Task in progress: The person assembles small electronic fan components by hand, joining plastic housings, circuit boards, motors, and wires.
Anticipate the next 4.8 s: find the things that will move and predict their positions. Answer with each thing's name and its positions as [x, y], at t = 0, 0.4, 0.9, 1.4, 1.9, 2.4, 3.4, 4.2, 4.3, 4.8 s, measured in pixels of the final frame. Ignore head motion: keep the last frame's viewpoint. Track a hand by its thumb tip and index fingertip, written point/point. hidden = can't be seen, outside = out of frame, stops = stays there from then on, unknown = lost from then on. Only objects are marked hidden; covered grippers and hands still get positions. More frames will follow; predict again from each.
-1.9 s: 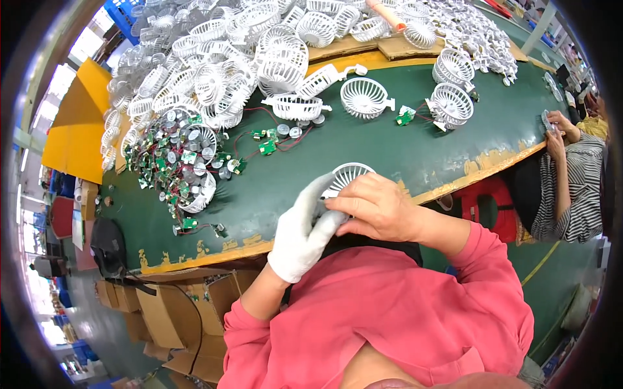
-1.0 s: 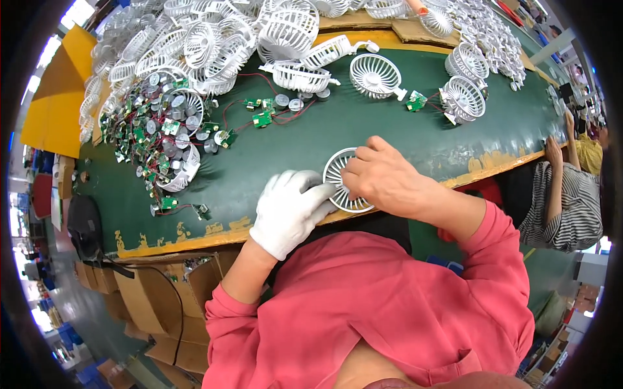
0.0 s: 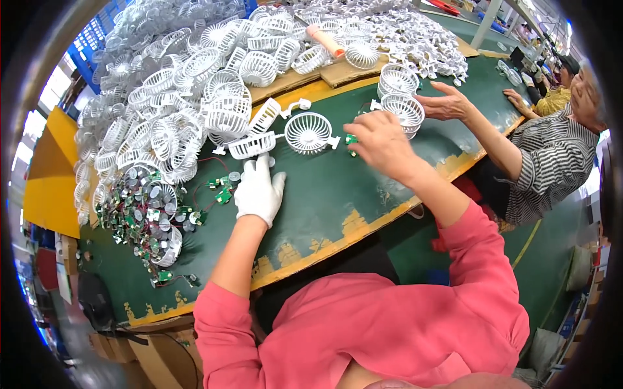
white round fan grille: [309, 132] [312, 153] [292, 209] [301, 223] [302, 233] stops
small motor wired to green circuit board: hidden [237, 179] [224, 211] [174, 203] [184, 176] [187, 155] [217, 174] [231, 176] [243, 180] [224, 175]
small motor wired to green circuit board: hidden hidden [239, 246] [231, 239] [234, 240] [234, 209] [255, 198] [287, 191] [294, 197] [291, 135]
left hand: [281, 177]/[266, 159] [241, 179]/[233, 167] [226, 209]/[215, 201] [177, 213]/[164, 179] [187, 187]/[175, 164] [193, 162]/[179, 142] [216, 173]/[216, 168] [221, 174]/[231, 167] [235, 174]/[241, 168] [216, 173]/[224, 166]
right hand: [353, 146]/[348, 129] [310, 185]/[320, 173] [309, 245]/[288, 223] [304, 257]/[308, 250] [304, 267]/[307, 258] [300, 269]/[304, 260] [256, 186]/[258, 185] [261, 169]/[251, 187] [263, 172]/[255, 195] [285, 141]/[280, 131]

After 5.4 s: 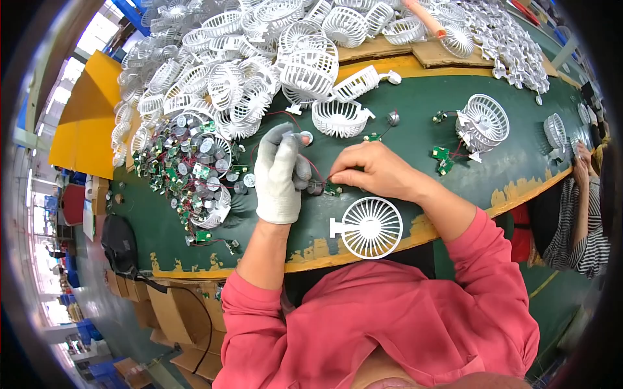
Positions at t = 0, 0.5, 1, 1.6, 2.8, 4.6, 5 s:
white round fan grille: [371, 228] [371, 228] [371, 228] [371, 228] [369, 234] [498, 104] [515, 80]
small motor wired to green circuit board: [295, 139] [289, 138] [312, 157] [329, 143] [358, 243] [488, 110] hidden
left hand: [286, 136]/[289, 127] [280, 137]/[285, 126] [307, 162]/[316, 144] [303, 158]/[311, 141] [356, 272]/[331, 222] [452, 133]/[460, 104] [314, 184]/[309, 159]
right hand: [336, 181]/[336, 178] [347, 148]/[339, 150] [348, 149]/[338, 150] [367, 117]/[355, 127] [360, 256]/[355, 241] [477, 141]/[482, 106] [496, 107]/[497, 80]

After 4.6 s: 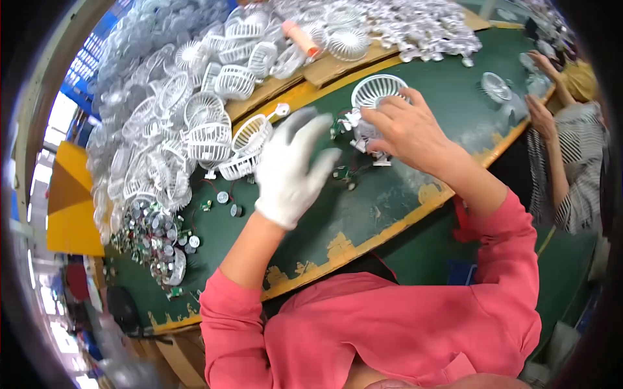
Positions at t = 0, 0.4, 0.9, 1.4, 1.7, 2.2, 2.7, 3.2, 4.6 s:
white round fan grille: [380, 99] [421, 55] [441, 41] stops
metal rake with pink handle: [300, 38] [300, 38] [300, 38] [300, 38] [300, 38] [300, 54] [320, 49] [397, 136] [338, 57]
white round fan grille: [348, 44] [348, 44] [348, 44] [348, 61] [355, 190] stops
white round fan grille: hidden hidden hidden [315, 37] [338, 149] stops
white round fan grille: hidden hidden hidden hidden [267, 101] [282, 122] stops
left hand: [327, 156]/[321, 125] [243, 231]/[231, 212] [249, 224]/[242, 203] [302, 207]/[299, 184] [302, 208]/[298, 186] [305, 205]/[299, 185] [306, 201]/[300, 184] [306, 194]/[301, 178] [306, 195]/[300, 179]
right hand: [377, 146]/[362, 110] [410, 93]/[401, 65] [381, 47]/[378, 23] [328, 41]/[331, 31] [263, 98]/[263, 93] [273, 45]/[282, 30] [301, 41]/[309, 30] [373, 136]/[379, 115] [309, 59]/[318, 45]

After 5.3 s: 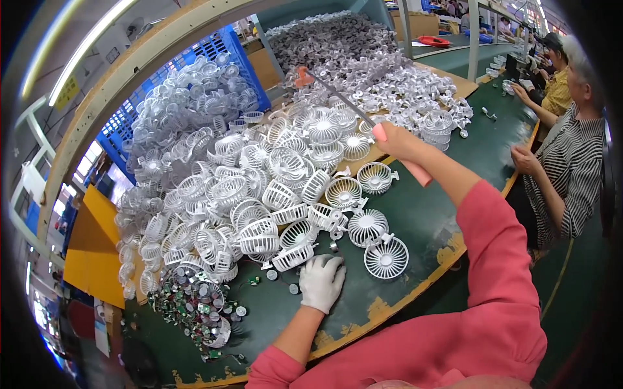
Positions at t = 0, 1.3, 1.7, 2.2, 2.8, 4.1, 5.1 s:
small motor wired to green circuit board: hidden hidden hidden hidden [320, 297] [309, 333] [319, 299]
metal rake with pink handle: [397, 150] [449, 243] [446, 236] [447, 177] [438, 143] stops
white round fan grille: [386, 257] [386, 257] [386, 257] [386, 257] [386, 257] [330, 294] [323, 297]
left hand: [343, 269]/[340, 261] [343, 269]/[341, 261] [344, 270]/[342, 262] [342, 270]/[340, 263] [326, 308]/[318, 291] [309, 335]/[305, 324] [320, 323]/[314, 311]
right hand: [380, 143]/[384, 134] [428, 240]/[431, 215] [431, 230]/[436, 202] [437, 178]/[438, 147] [398, 158]/[402, 148] [332, 334]/[318, 316] [330, 306]/[330, 296]

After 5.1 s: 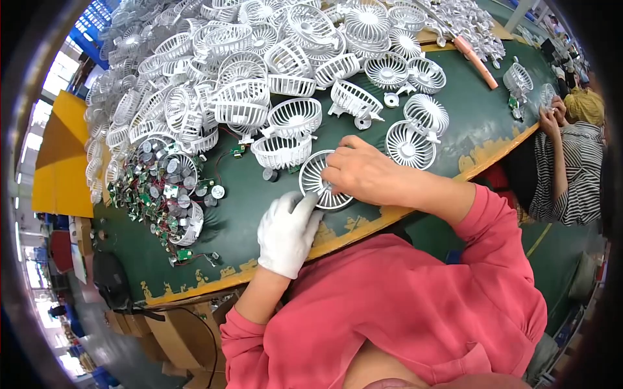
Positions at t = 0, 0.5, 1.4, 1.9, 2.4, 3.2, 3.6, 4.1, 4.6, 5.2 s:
small motor wired to green circuit board: [326, 181] [328, 196] [334, 194] [334, 194] [334, 194] [334, 194] [334, 194] hidden hidden hidden
white round fan grille: [326, 180] [328, 196] [333, 196] [333, 196] [333, 196] [333, 196] [333, 196] [333, 196] [333, 196] hidden
white round fan grille: [411, 146] [411, 146] [406, 132] [392, 130] [375, 117] [361, 56] [327, 91] [326, 186] [351, 195] [333, 192]
white round fan grille: [355, 100] [355, 100] [355, 100] [355, 100] [311, 96] [296, 68] [248, 92] [238, 57] hidden hidden
small motor wired to green circuit board: [271, 175] [271, 175] [227, 176] [198, 177] [189, 213] [301, 215] [294, 219] [285, 224] [276, 229] hidden
left hand: [319, 215]/[314, 197] [309, 224]/[308, 208] [287, 176]/[283, 165] [204, 183]/[195, 163] [177, 215]/[186, 194] [299, 212]/[299, 190] [262, 129]/[244, 110] [226, 102]/[217, 96] [279, 225]/[272, 200] [313, 226]/[303, 189]
right hand: [333, 194]/[335, 180] [331, 201]/[337, 201] [387, 176]/[387, 142] [406, 146]/[396, 130] [413, 116]/[393, 102] [393, 53]/[372, 48] [361, 101]/[339, 88] [362, 202]/[356, 204] [358, 204]/[342, 197] [321, 205]/[322, 195]

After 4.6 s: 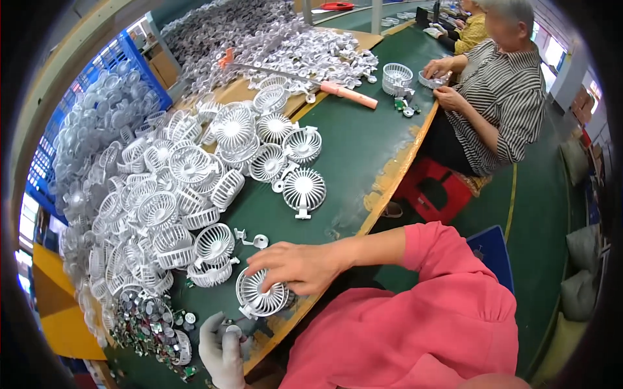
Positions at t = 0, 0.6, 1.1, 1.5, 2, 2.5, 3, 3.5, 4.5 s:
white round fan grille: [265, 297] hidden hidden hidden hidden hidden hidden [255, 293] [357, 140]
white round fan grille: [262, 291] [256, 291] [252, 291] [255, 288] [256, 288] [254, 290] [255, 288] [256, 281] [356, 131]
small motor wired to green circuit board: [233, 333] hidden hidden hidden hidden hidden [253, 291] [255, 283] [356, 133]
left hand: [231, 330]/[220, 314] [264, 319]/[241, 296] [258, 318]/[246, 300] [261, 317]/[249, 305] [257, 317]/[247, 301] [269, 317]/[248, 301] [270, 314]/[237, 291] [266, 315]/[236, 297] [303, 329]/[296, 324]
right hand: [285, 289]/[266, 291] [261, 301]/[258, 294] [260, 298]/[258, 293] [266, 297]/[265, 291] [259, 299]/[256, 290] [265, 301]/[264, 292] [279, 317]/[253, 295] [270, 304]/[262, 295] [361, 157]/[348, 137]

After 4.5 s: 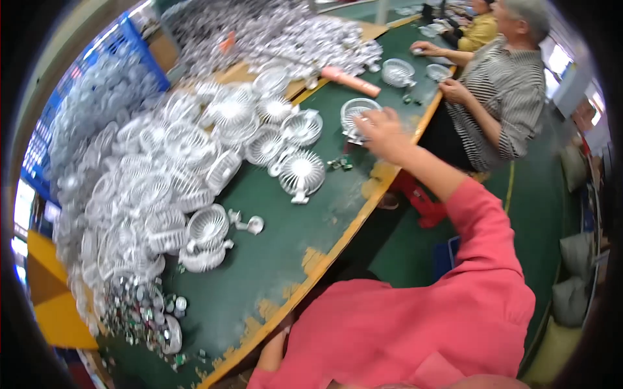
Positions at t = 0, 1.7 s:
white round fan grille: [360, 126] [355, 105]
white round fan grille: [360, 117] [355, 97]
white round fan grille: [302, 127] [266, 254]
small motor wired to green circuit board: [360, 119] [355, 101]
left hand: [295, 318]/[289, 312] [229, 272]/[226, 252]
right hand: [362, 145]/[350, 123] [293, 266]/[285, 263]

